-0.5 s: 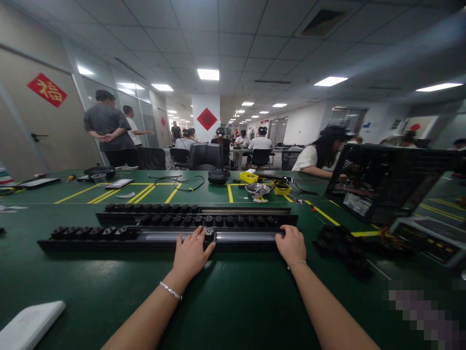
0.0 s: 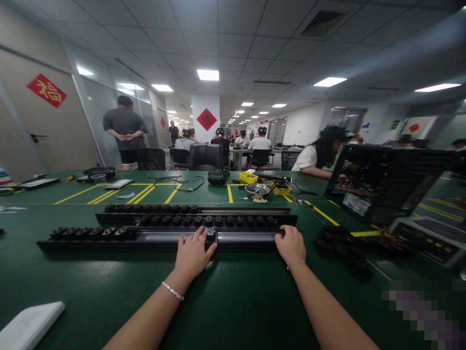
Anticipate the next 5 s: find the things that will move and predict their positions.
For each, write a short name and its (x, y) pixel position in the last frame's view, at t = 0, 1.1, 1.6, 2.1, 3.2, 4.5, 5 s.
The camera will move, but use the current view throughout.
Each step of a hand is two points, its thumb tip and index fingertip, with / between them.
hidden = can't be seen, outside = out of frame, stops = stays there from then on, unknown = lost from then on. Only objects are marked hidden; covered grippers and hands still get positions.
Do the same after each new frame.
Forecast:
small black round socket module: (211, 233) (212, 233) (214, 233) (215, 233) (218, 234) (225, 234) (228, 234)
right hand: (282, 235)/(280, 229) (276, 234)/(273, 226) (228, 253)/(218, 239) (228, 253)/(218, 241) (232, 253)/(221, 240) (241, 254)/(229, 240) (245, 254)/(232, 240)

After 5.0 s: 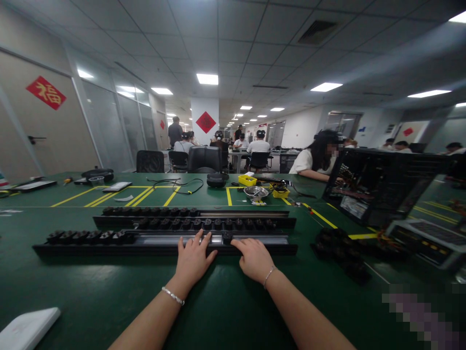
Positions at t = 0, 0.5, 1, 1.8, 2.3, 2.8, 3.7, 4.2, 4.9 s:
small black round socket module: (227, 237) (231, 238) (236, 237) (243, 237) (247, 237) (249, 238) (255, 238) (260, 238) (261, 237)
right hand: (243, 257)/(231, 243) (248, 257)/(235, 243) (253, 256)/(240, 243) (262, 254)/(248, 243) (267, 258)/(252, 243) (269, 257)/(254, 244) (274, 256)/(259, 244) (278, 256)/(264, 244) (279, 256)/(265, 244)

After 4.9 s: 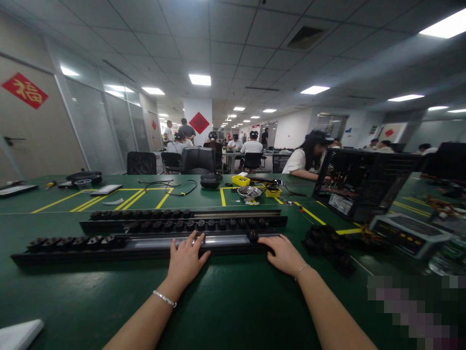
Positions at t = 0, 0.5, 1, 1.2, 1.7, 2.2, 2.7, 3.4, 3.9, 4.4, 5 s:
small black round socket module: (253, 236) (257, 236) (258, 236) (258, 236) (262, 236) (263, 236) (265, 236) (270, 235) (274, 233) (278, 233) (282, 233)
right hand: (271, 254)/(258, 242) (275, 254)/(261, 242) (275, 253)/(262, 241) (276, 253)/(262, 241) (279, 252)/(266, 241) (280, 252)/(267, 241) (282, 252)/(270, 241) (275, 235)/(275, 232) (268, 235)/(274, 225) (272, 235)/(278, 225) (277, 235)/(282, 225)

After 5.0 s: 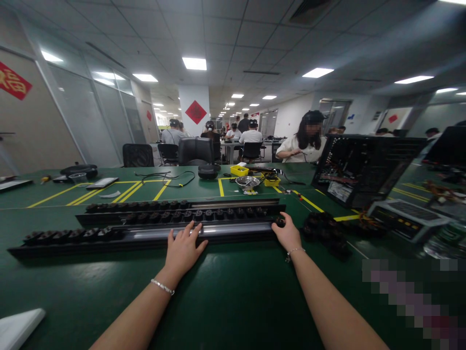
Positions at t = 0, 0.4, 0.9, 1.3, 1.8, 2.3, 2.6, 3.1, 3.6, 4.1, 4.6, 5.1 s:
small black round socket module: (280, 221) (282, 222) (286, 221) (288, 222) (301, 225) (300, 225) hidden hidden hidden hidden hidden hidden
left hand: (205, 240)/(201, 224) (205, 241)/(201, 225) (205, 240)/(201, 225) (205, 240)/(201, 225) (205, 240)/(201, 224) (183, 232)/(181, 217) (130, 228)/(119, 222) (123, 230)/(110, 227) (126, 231)/(113, 228) (127, 230)/(119, 226) (128, 231)/(116, 225) (129, 232)/(123, 225)
right hand: (274, 224)/(280, 213) (277, 223)/(282, 215) (280, 223)/(285, 215) (282, 223)/(287, 216) (295, 227)/(298, 222) (299, 229)/(298, 221) (305, 228)/(301, 221) (275, 224)/(271, 218) (273, 225)/(268, 219) stops

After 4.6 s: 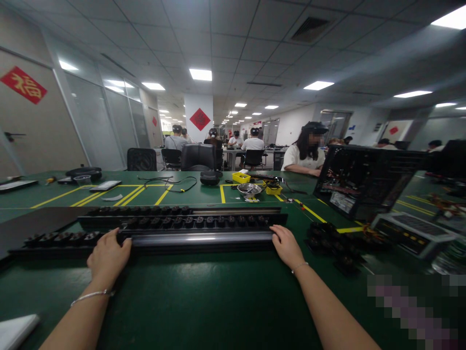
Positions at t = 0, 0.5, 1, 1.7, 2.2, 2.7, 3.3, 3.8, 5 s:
small black round socket module: (124, 236) (127, 237) (128, 237) (134, 236) (139, 237) (141, 237) (149, 237) (149, 237) (161, 237)
left hand: (128, 235)/(117, 229) (130, 236)/(123, 230) (130, 237)/(124, 230) (129, 236)/(128, 230) (134, 237)/(133, 229) (135, 236)/(135, 229) (143, 237)/(143, 229) (143, 237)/(144, 229) (156, 238)/(155, 228)

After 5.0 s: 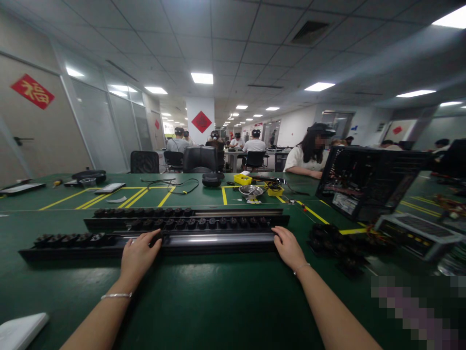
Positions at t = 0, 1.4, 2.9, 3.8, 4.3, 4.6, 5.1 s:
small black round socket module: (165, 238) (171, 238) (177, 237) (181, 238) stops
left hand: (159, 239)/(159, 229) (164, 240)/(163, 233) (171, 241)/(170, 232) (176, 244)/(176, 232) (180, 247)/(174, 231) (182, 248)/(176, 233) (187, 249)/(178, 232)

